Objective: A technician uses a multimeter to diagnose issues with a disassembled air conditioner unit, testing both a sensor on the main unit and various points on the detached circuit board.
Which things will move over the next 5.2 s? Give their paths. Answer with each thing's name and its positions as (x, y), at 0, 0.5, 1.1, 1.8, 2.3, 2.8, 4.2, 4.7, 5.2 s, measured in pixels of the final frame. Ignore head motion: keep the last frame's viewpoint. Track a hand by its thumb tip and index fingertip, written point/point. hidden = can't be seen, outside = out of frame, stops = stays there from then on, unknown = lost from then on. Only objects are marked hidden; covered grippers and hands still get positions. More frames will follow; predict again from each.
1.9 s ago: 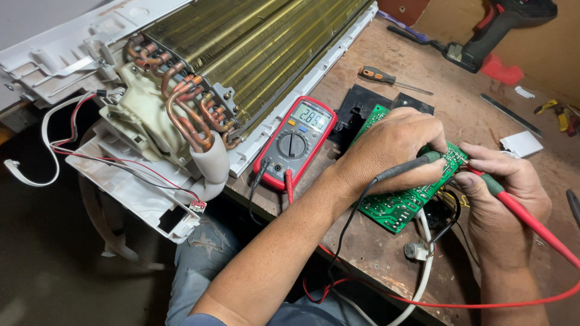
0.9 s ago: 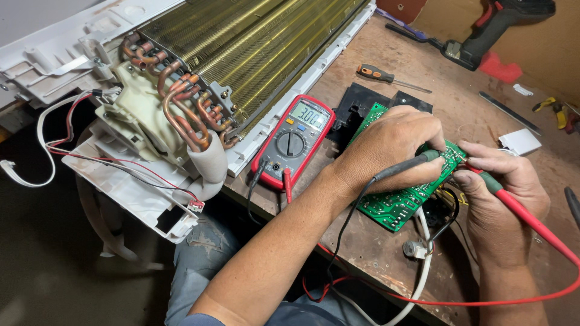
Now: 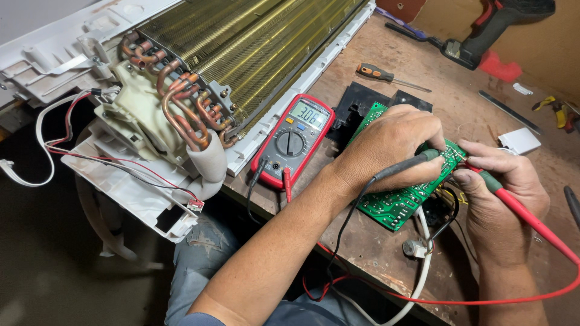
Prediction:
left hand: (435, 161)/(436, 149) (433, 161)/(436, 149) (436, 160)/(437, 148) (448, 156)/(435, 149) stops

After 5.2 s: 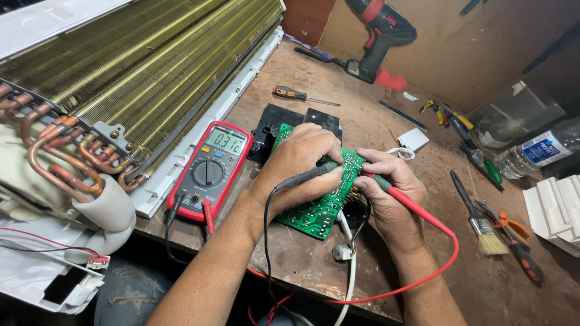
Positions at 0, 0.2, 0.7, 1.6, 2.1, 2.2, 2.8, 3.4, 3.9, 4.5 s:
left hand: (344, 166)/(334, 163) (340, 167)/(330, 162) (334, 173)/(334, 162) (337, 175)/(334, 162) stops

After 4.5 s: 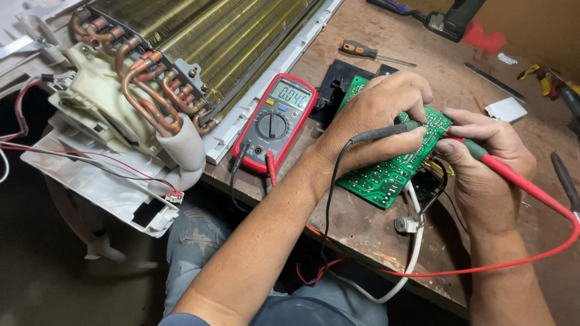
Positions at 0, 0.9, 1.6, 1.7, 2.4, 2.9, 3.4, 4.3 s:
right hand: (437, 141)/(454, 133) (435, 140)/(452, 134) (435, 141)/(453, 133) (436, 141)/(454, 134) (436, 140)/(453, 133) (436, 139)/(450, 133) (437, 143)/(454, 135) (450, 137)/(457, 132)

